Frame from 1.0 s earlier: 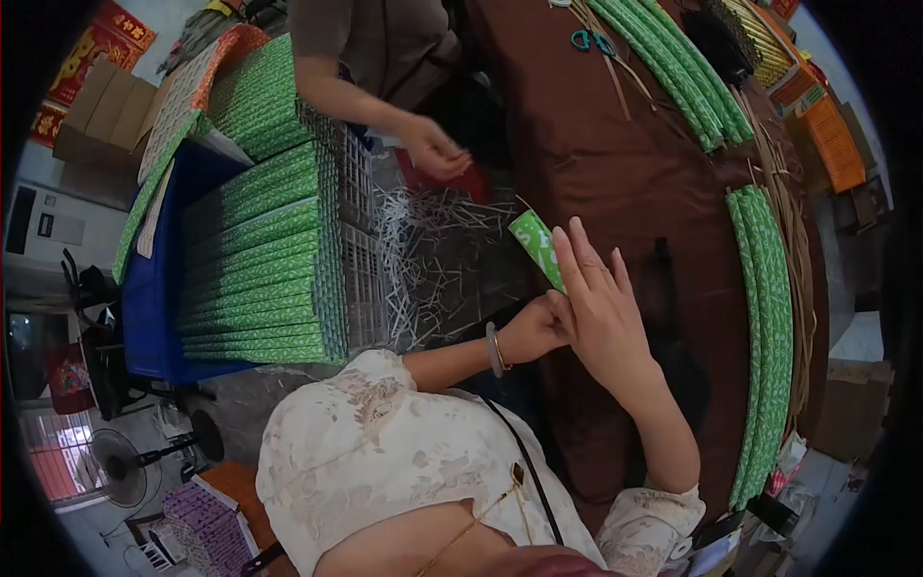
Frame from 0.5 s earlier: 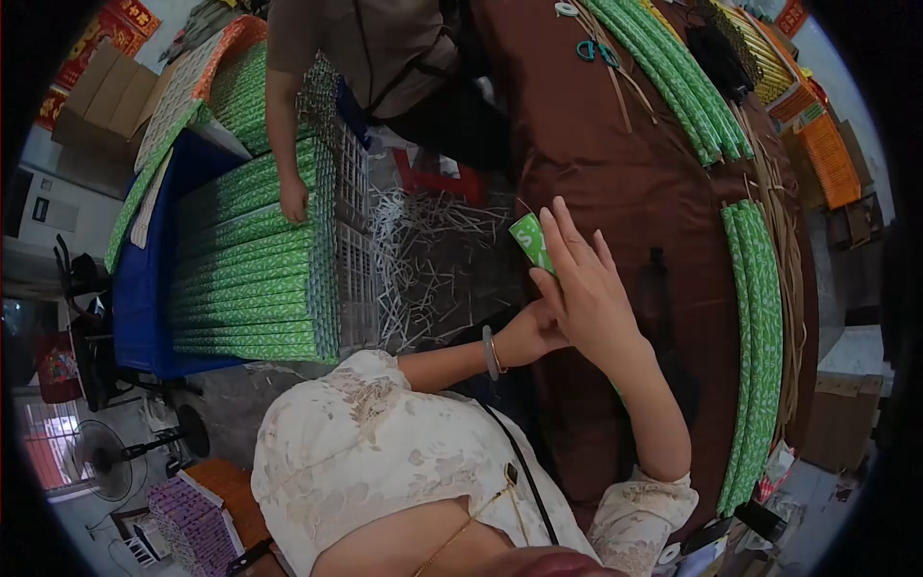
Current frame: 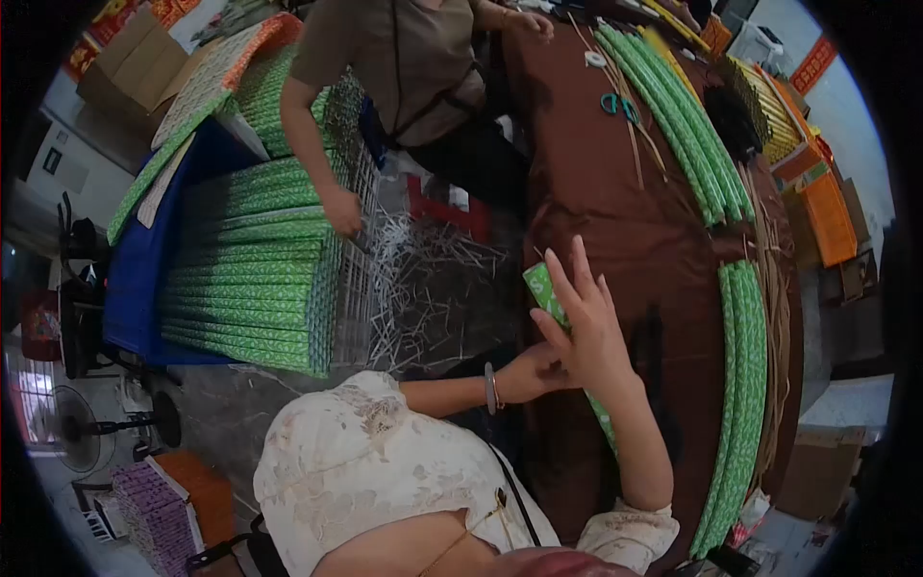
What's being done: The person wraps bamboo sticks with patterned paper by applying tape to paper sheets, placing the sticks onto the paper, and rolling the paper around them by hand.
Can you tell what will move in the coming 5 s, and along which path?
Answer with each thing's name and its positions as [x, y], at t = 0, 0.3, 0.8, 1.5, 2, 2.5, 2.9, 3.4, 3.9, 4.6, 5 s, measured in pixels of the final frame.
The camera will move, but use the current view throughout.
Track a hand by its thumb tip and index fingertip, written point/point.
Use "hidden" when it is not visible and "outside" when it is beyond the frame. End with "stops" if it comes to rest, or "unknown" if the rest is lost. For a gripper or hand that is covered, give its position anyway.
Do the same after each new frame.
green patterned paper-wrapped bamboo stick: [557, 310] [546, 292] [612, 389] [661, 398] [702, 438] [719, 414] [718, 420] stops
left hand: [578, 381]/[585, 362] [576, 374]/[586, 342] [594, 378]/[611, 353] [604, 362]/[619, 347] [594, 363]/[602, 359] [475, 174]/[427, 171] [703, 361]/[721, 352] [711, 337]/[727, 309] [714, 337]/[730, 330] [705, 319]/[717, 290] [709, 337]/[730, 341]
right hand: [541, 313]/[551, 255] [533, 335]/[514, 287] [628, 458]/[673, 413] [667, 490]/[690, 478] [693, 462]/[710, 455] [711, 443]/[725, 435] [712, 444]/[723, 439] stops

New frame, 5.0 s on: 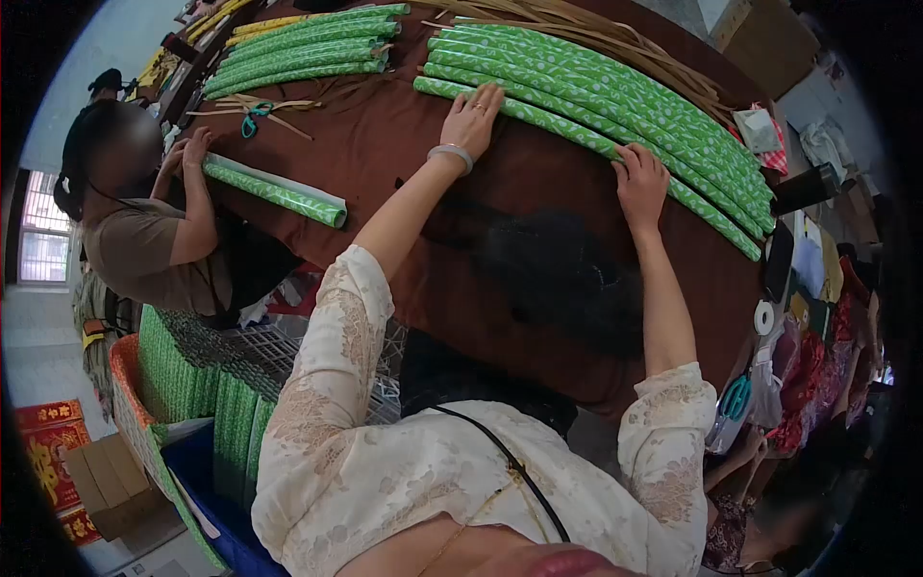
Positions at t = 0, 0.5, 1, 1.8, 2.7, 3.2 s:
green patterned paper-wrapped bamboo stick: [600, 146] [603, 146] [607, 145] [613, 140] [576, 122] [576, 122]
left hand: [486, 115]/[503, 89] [466, 109]/[447, 78] [471, 107]/[452, 78] [476, 113]/[469, 81] [473, 114]/[462, 81] [476, 113]/[456, 94]
right hand: [618, 163]/[621, 149] [619, 162]/[622, 149] [626, 163]/[624, 149] [636, 158]/[642, 149] [739, 245]/[741, 253] [747, 242]/[748, 243]

